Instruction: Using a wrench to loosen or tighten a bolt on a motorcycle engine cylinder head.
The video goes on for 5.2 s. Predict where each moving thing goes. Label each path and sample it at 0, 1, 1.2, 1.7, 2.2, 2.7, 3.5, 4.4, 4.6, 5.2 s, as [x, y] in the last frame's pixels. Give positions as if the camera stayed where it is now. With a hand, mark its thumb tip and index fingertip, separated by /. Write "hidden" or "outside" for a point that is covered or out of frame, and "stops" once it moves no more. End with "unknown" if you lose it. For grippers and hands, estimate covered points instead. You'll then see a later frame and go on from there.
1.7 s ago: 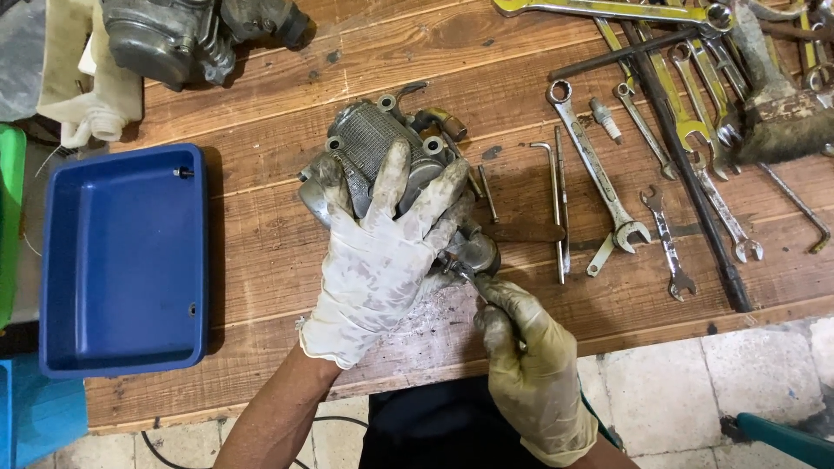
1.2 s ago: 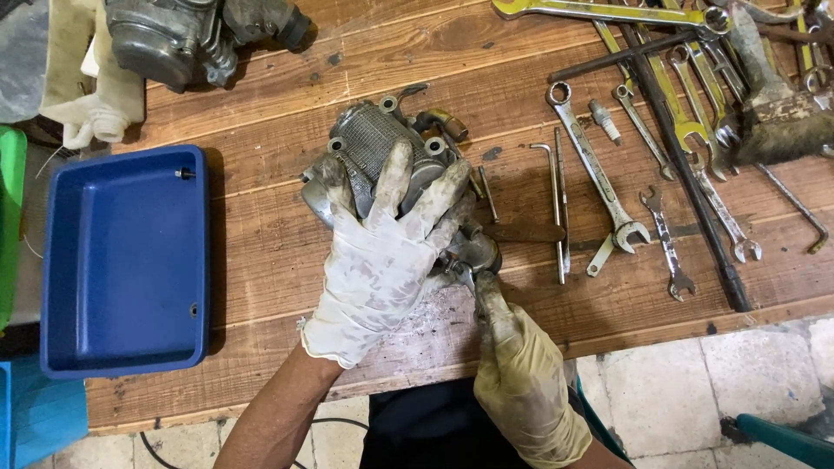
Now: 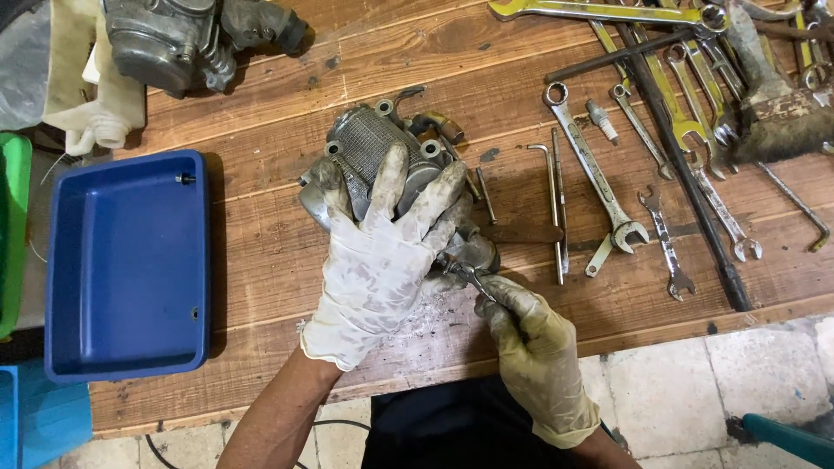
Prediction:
small silver open-end wrench: [489, 293] [477, 288] [481, 290] [494, 300] [500, 296] [506, 292] [497, 293] [495, 298] [496, 300] [497, 307]
right hand: [494, 310]/[490, 285] [492, 320]/[500, 297] [490, 309]/[485, 285] [476, 295]/[479, 275] [477, 291]/[505, 284] [487, 288]/[471, 253] [506, 300]/[491, 324] [501, 314]/[495, 320] [499, 311]/[506, 349] [505, 328]/[505, 298]

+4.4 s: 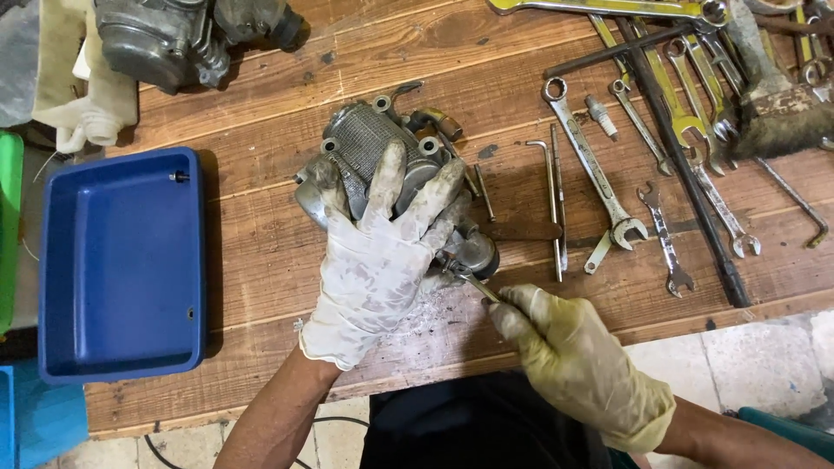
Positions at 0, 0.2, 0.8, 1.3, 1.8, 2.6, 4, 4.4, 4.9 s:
grey metal engine cylinder head: [390, 182] [389, 183] [391, 183] [390, 182] [390, 181] [391, 187] [391, 184] [390, 185] [382, 163]
small silver open-end wrench: [493, 297] [493, 300] [495, 306] [502, 290] [492, 287] [508, 323] [472, 351] [492, 331] [473, 328]
left hand: [435, 239]/[466, 197] [421, 236]/[468, 196] [422, 233]/[467, 195] [434, 249]/[466, 200] [435, 241]/[468, 200] [427, 225]/[468, 196] [429, 232]/[468, 193] [425, 245]/[468, 195] [425, 247]/[456, 162]
right hand: [499, 314]/[493, 320] [496, 310]/[504, 348] [503, 327]/[503, 297] [518, 309]/[511, 288] [494, 297]/[477, 282] [524, 340]/[516, 309] [474, 356]/[465, 293] [498, 339]/[488, 292] [495, 321]/[491, 313]

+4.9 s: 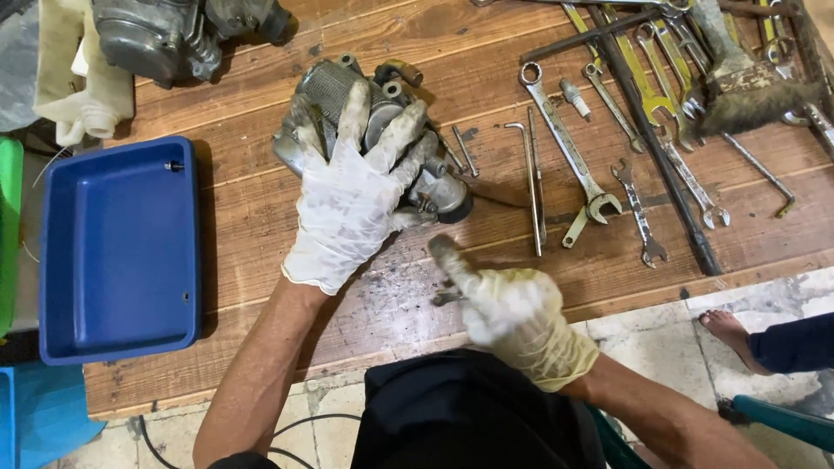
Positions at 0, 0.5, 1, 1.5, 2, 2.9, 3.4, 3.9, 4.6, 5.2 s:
small silver open-end wrench: [456, 297] [538, 298] [511, 386] [512, 263] [457, 344] [540, 306] [497, 285] [463, 292] [512, 323] [489, 347]
right hand: [477, 289]/[473, 284] [544, 292]/[526, 249] [527, 368]/[484, 322] [517, 259]/[496, 212] [463, 342]/[442, 290] [554, 307]/[521, 261] [503, 277]/[481, 236] [473, 282]/[448, 242] [523, 317]/[489, 269] [501, 341]/[467, 304]

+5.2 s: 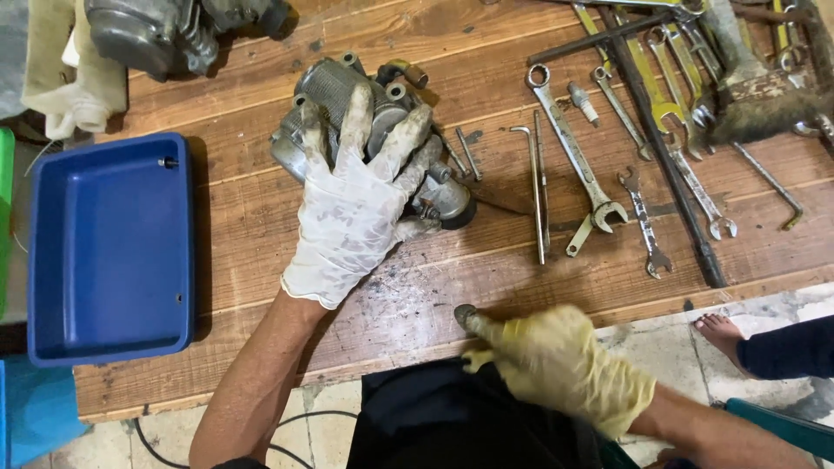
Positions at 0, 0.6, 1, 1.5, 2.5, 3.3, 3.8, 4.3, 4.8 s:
small silver open-end wrench: [490, 357] [508, 294] [475, 251] [468, 235] hidden [478, 235] [464, 240] [459, 243] [451, 245]
right hand: [501, 350]/[468, 313] [508, 288]/[490, 230] [477, 268]/[460, 245] [471, 244]/[460, 215] [486, 235]/[460, 211] [480, 247]/[472, 215] [464, 249]/[460, 227] [461, 252]/[458, 223] [458, 254]/[447, 231]

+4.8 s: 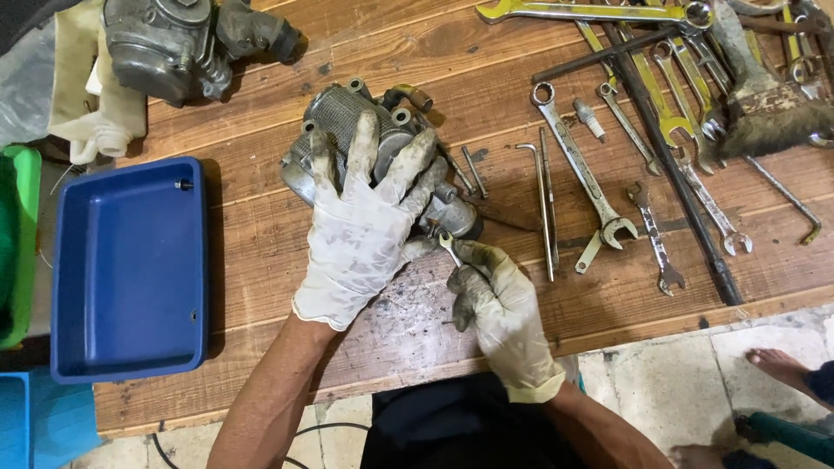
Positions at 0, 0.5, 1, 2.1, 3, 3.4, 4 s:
small silver open-end wrench: [460, 264] [468, 257] hidden [445, 271] [437, 267] [445, 266] [480, 234]
left hand: [425, 253]/[448, 161] [425, 253]/[447, 164] [408, 204]/[454, 161] [424, 248]/[446, 160] [425, 257]/[448, 162] [428, 251]/[446, 159] [416, 225]/[448, 163]
right hand: [467, 273]/[456, 250] [473, 272]/[460, 256] [463, 240]/[475, 204] [454, 280]/[443, 260] [437, 273]/[430, 257] [448, 270]/[437, 257] [513, 242]/[505, 240]

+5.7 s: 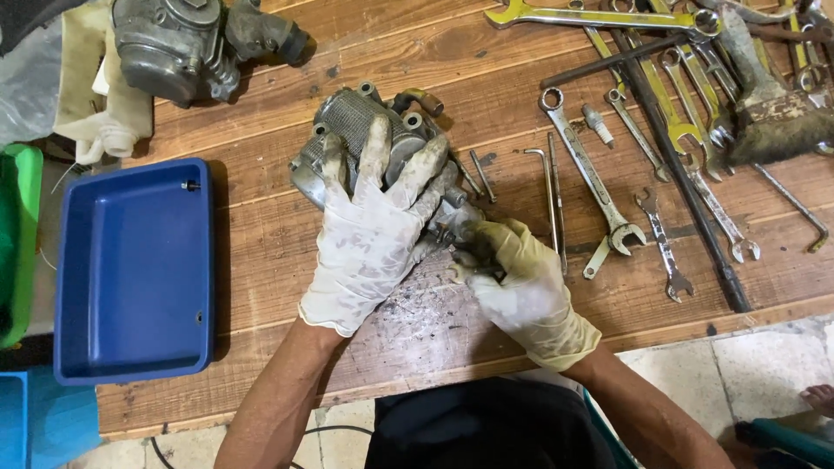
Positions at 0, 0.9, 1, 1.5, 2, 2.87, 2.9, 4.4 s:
small silver open-end wrench: [473, 271] [453, 281] [463, 278] [449, 293] [443, 280] [441, 272] [443, 272] [475, 262]
left hand: [423, 234]/[455, 165] [427, 210]/[456, 164] [431, 231]/[456, 165] [426, 244]/[454, 164] [425, 249]/[453, 163] stops
right hand: [480, 242]/[480, 226] [452, 254]/[453, 236] [467, 256]/[455, 239] [451, 292]/[443, 270] [446, 277]/[430, 257] [443, 271]/[429, 249] [445, 272]/[429, 253] [475, 272]/[473, 260]

